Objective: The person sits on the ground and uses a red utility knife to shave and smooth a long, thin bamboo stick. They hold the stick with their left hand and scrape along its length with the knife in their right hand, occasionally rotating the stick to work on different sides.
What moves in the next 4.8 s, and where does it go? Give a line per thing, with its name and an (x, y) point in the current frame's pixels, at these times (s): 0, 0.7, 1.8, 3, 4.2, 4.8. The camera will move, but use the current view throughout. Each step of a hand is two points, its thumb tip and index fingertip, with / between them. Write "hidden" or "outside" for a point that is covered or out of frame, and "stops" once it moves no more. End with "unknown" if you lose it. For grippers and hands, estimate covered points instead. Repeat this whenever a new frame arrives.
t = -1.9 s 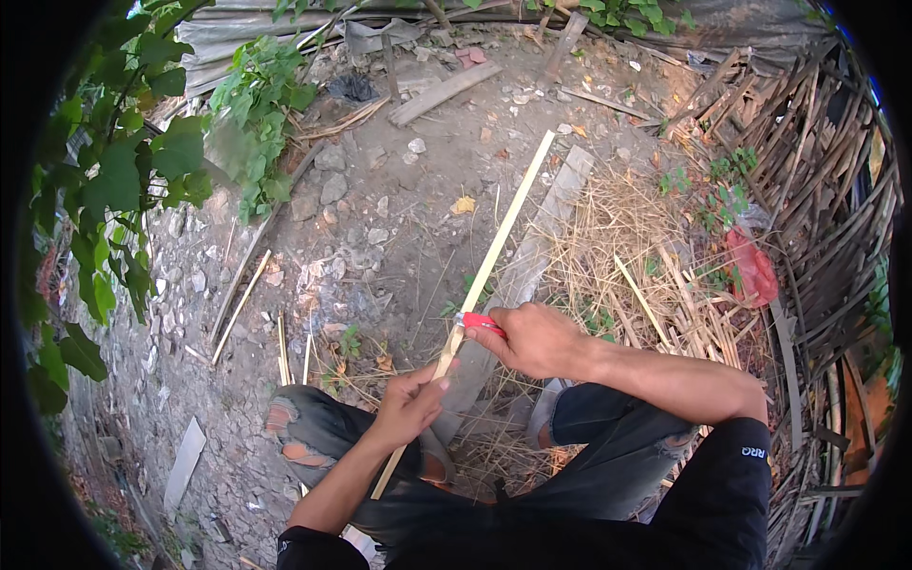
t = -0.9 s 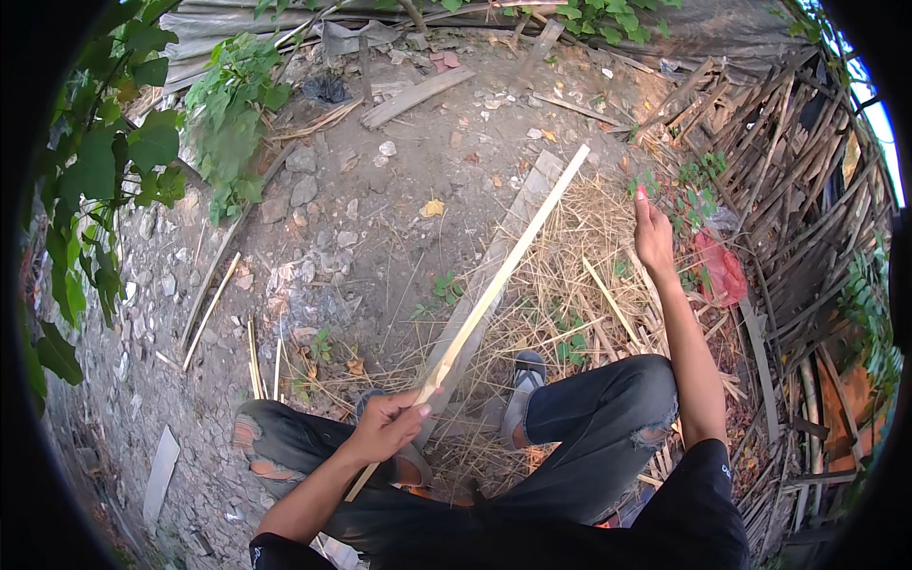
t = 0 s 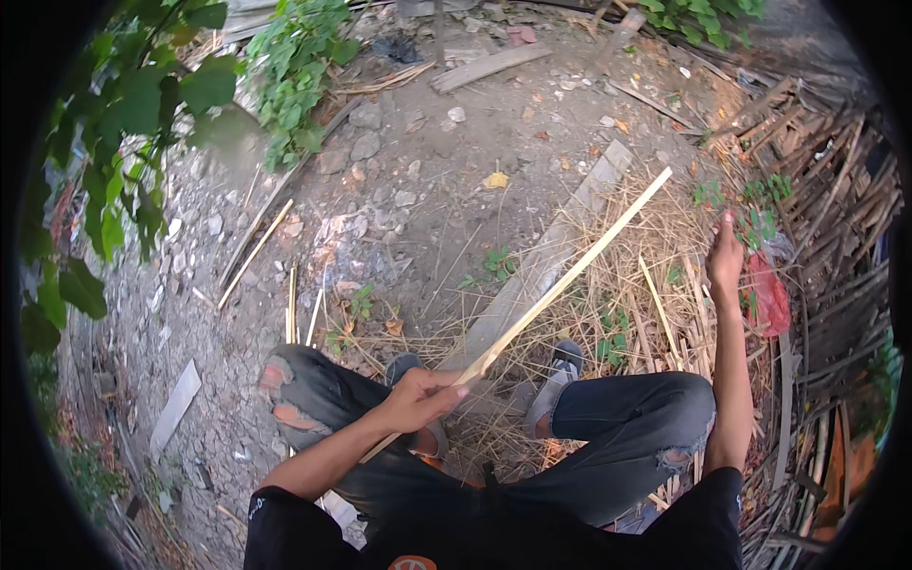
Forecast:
long thin bamboo stick: (524, 321) (468, 251) (502, 274) (489, 300) (552, 410) (564, 420)
red utility knife: (727, 217) hidden (516, 305) (756, 391) outside (602, 460)
left hand: (467, 388)/(485, 369) (435, 323)/(451, 319) (464, 344)/(471, 323) (451, 380)/(486, 357) (484, 448)/(484, 448) (498, 455)/(496, 456)
right hand: (725, 211)/(714, 241) (446, 468)/(429, 435) (504, 313)/(532, 317) (779, 368)/(748, 379) outside (577, 466)/(563, 481)

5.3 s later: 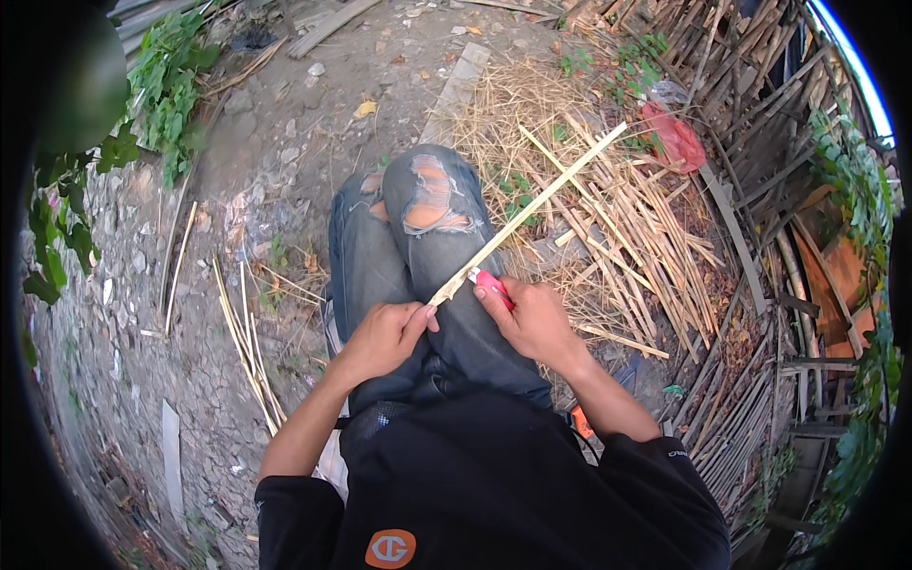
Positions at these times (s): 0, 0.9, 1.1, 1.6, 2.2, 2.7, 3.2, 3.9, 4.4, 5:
long thin bamboo stick: (480, 256) (465, 279) (482, 261) (473, 260) (486, 257) (479, 256) (460, 269) (474, 248) stops
red utility knife: (493, 286) (601, 180) (497, 276) (520, 237) (545, 239) (503, 262) (645, 153) (486, 279) (541, 230) (583, 174)
left hand: (432, 309)/(429, 328) (403, 343)/(395, 357) (429, 319)/(417, 331) (430, 319)/(409, 329) (443, 311)/(424, 332) (443, 306)/(427, 327) (412, 332)/(400, 355) (432, 307)/(417, 321) (423, 323)/(407, 331) (423, 326)/(405, 333)
right hand: (479, 293)/(505, 305) (597, 184)/(604, 222) (484, 283)/(514, 295) (509, 242)/(537, 253) (533, 243)/(555, 263) (493, 266)/(520, 275) (646, 151)/(646, 194) (473, 286)/(508, 284) (524, 233)/(549, 252) (577, 173)/(581, 214)

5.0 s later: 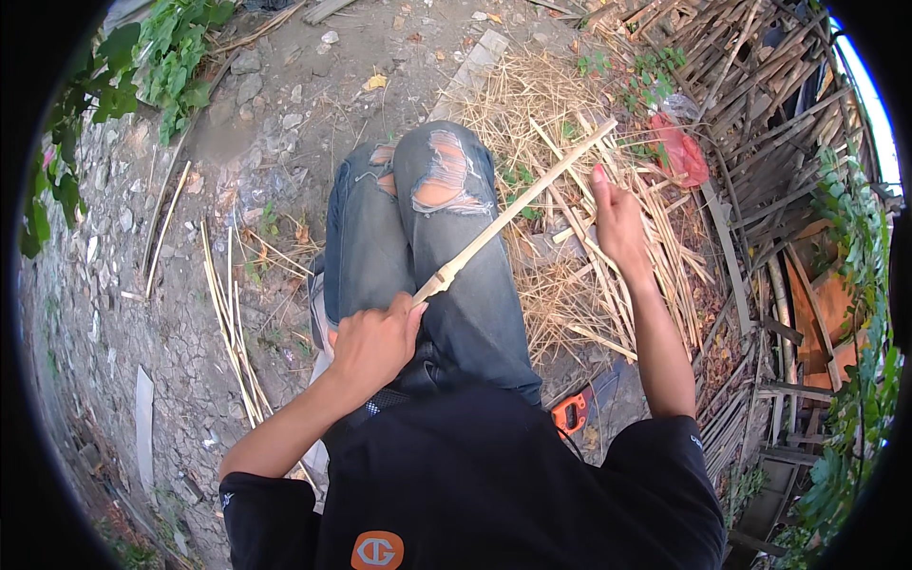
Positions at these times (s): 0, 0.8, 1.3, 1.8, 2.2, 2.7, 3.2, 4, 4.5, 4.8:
long thin bamboo stick: (479, 241) (473, 245) (468, 251) (464, 248) (454, 256) (458, 248) (442, 258) (426, 260) stops
red utility knife: (598, 172) (515, 252) (616, 166) (506, 250) (621, 169) (501, 247) (639, 175) (652, 172) (577, 161) (624, 157)
left hand: (419, 310)/(399, 316) (407, 312)/(391, 317) (396, 320)/(376, 321) (400, 315)/(380, 318) (385, 325)/(365, 325) (392, 317)/(374, 319) (369, 330)/(350, 331) (352, 329)/(335, 331) stops
right hand: (594, 171)/(591, 212) (500, 263)/(529, 257) (609, 166)/(606, 199) (490, 257)/(521, 263) (614, 170)/(607, 202) (489, 249)/(515, 260) (634, 170)/(628, 210) (651, 165)/(642, 207) (575, 158)/(575, 203) (620, 155)/(618, 198)

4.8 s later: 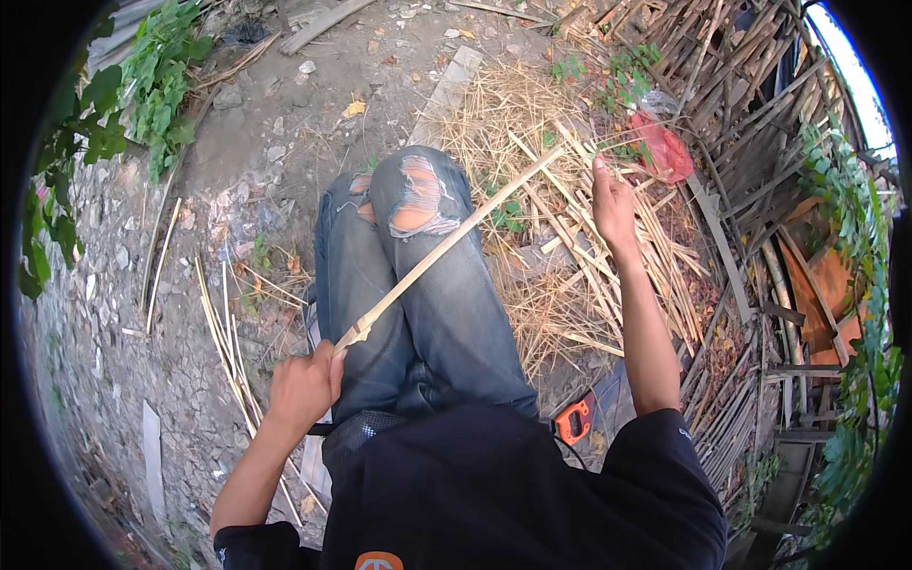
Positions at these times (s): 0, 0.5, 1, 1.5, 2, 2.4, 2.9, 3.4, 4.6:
long thin bamboo stick: (405, 282) (425, 271) (440, 259) (418, 278) (392, 318) (466, 273) (447, 281) (425, 278) (558, 131)
red utility knife: (600, 162) (468, 260) (462, 264) (483, 229) (494, 257) (501, 272) (511, 245) (542, 181) (598, 175)
left hand: (340, 356)/(324, 360) (378, 335)/(360, 367) (397, 316)/(388, 358) (364, 350)/(352, 389) (330, 387)/(317, 422) (413, 327)/(395, 362) (393, 343)/(375, 381) (367, 347)/(348, 386) (486, 270)/(473, 207)
right hand: (596, 160)/(598, 203) (452, 268)/(484, 276) (446, 272)/(483, 281) (466, 234)/(496, 239) (478, 271)/(506, 257) (484, 281)/(511, 282) (492, 248)/(514, 264) (530, 175)/(540, 201) (534, 184)/(561, 177)

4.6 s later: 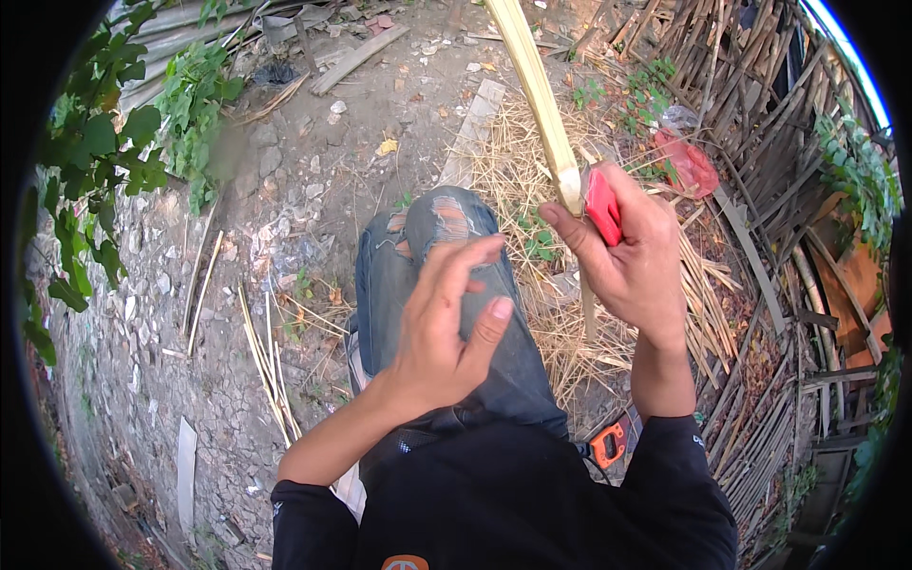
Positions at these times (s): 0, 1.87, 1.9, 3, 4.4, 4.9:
long thin bamboo stick: (564, 171) (533, 243) (535, 243) (527, 246) stops
red utility knife: (603, 208) (527, 328) (528, 328) (505, 337) (540, 281) (509, 311)
left hand: (507, 299)/(494, 244) (474, 326)/(486, 352) (476, 327)/(487, 352) (471, 322)/(484, 340) (461, 329)/(483, 341) (460, 330)/(481, 342)
right hand: (546, 221)/(570, 213) (485, 342)/(489, 339) (485, 341)/(488, 339) (490, 345)/(516, 345) (518, 293)/(547, 307) (496, 314)/(531, 320)

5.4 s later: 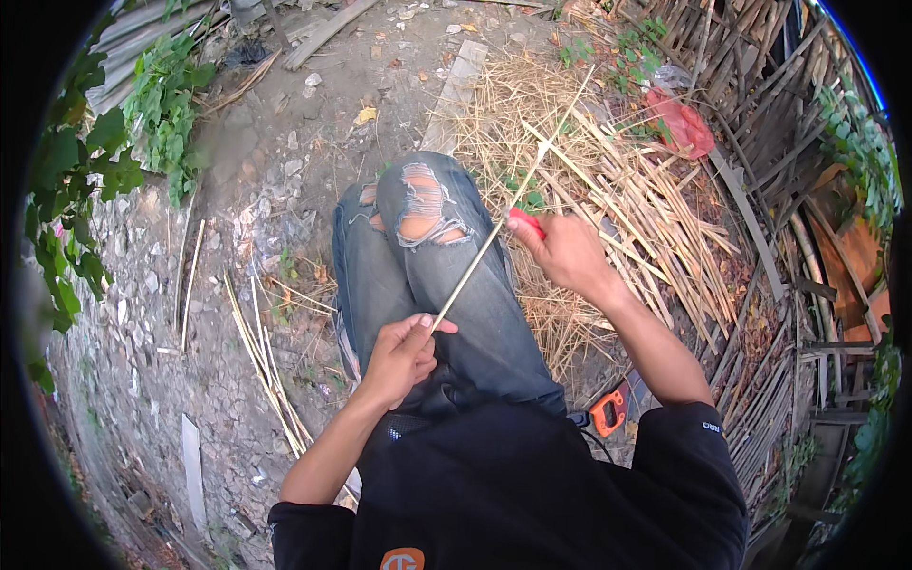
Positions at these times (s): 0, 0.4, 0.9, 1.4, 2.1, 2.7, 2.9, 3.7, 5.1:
long thin bamboo stick: (502, 222) (492, 237) (486, 238) (487, 237) (489, 237) (486, 236) (487, 238) (486, 244) (491, 226)
red utility knife: (526, 222) (539, 204) (533, 205) (537, 204) (531, 205) (541, 197) (545, 205) (554, 188) (662, 143)
left hand: (429, 318)/(453, 331) (414, 332)/(438, 344) (396, 340)/(421, 356) (400, 339)/(422, 356) (396, 338)/(419, 354) (396, 339)/(419, 354) (393, 340)/(416, 355) (371, 336)/(392, 355) (379, 346)/(395, 357)
right hand: (510, 225)/(542, 245) (523, 207)/(550, 227) (518, 208)/(547, 223) (518, 210)/(549, 220) (521, 212)/(551, 239) (521, 202)/(551, 214) (525, 216)/(550, 211) (525, 206)/(530, 203) (636, 141)/(657, 158)

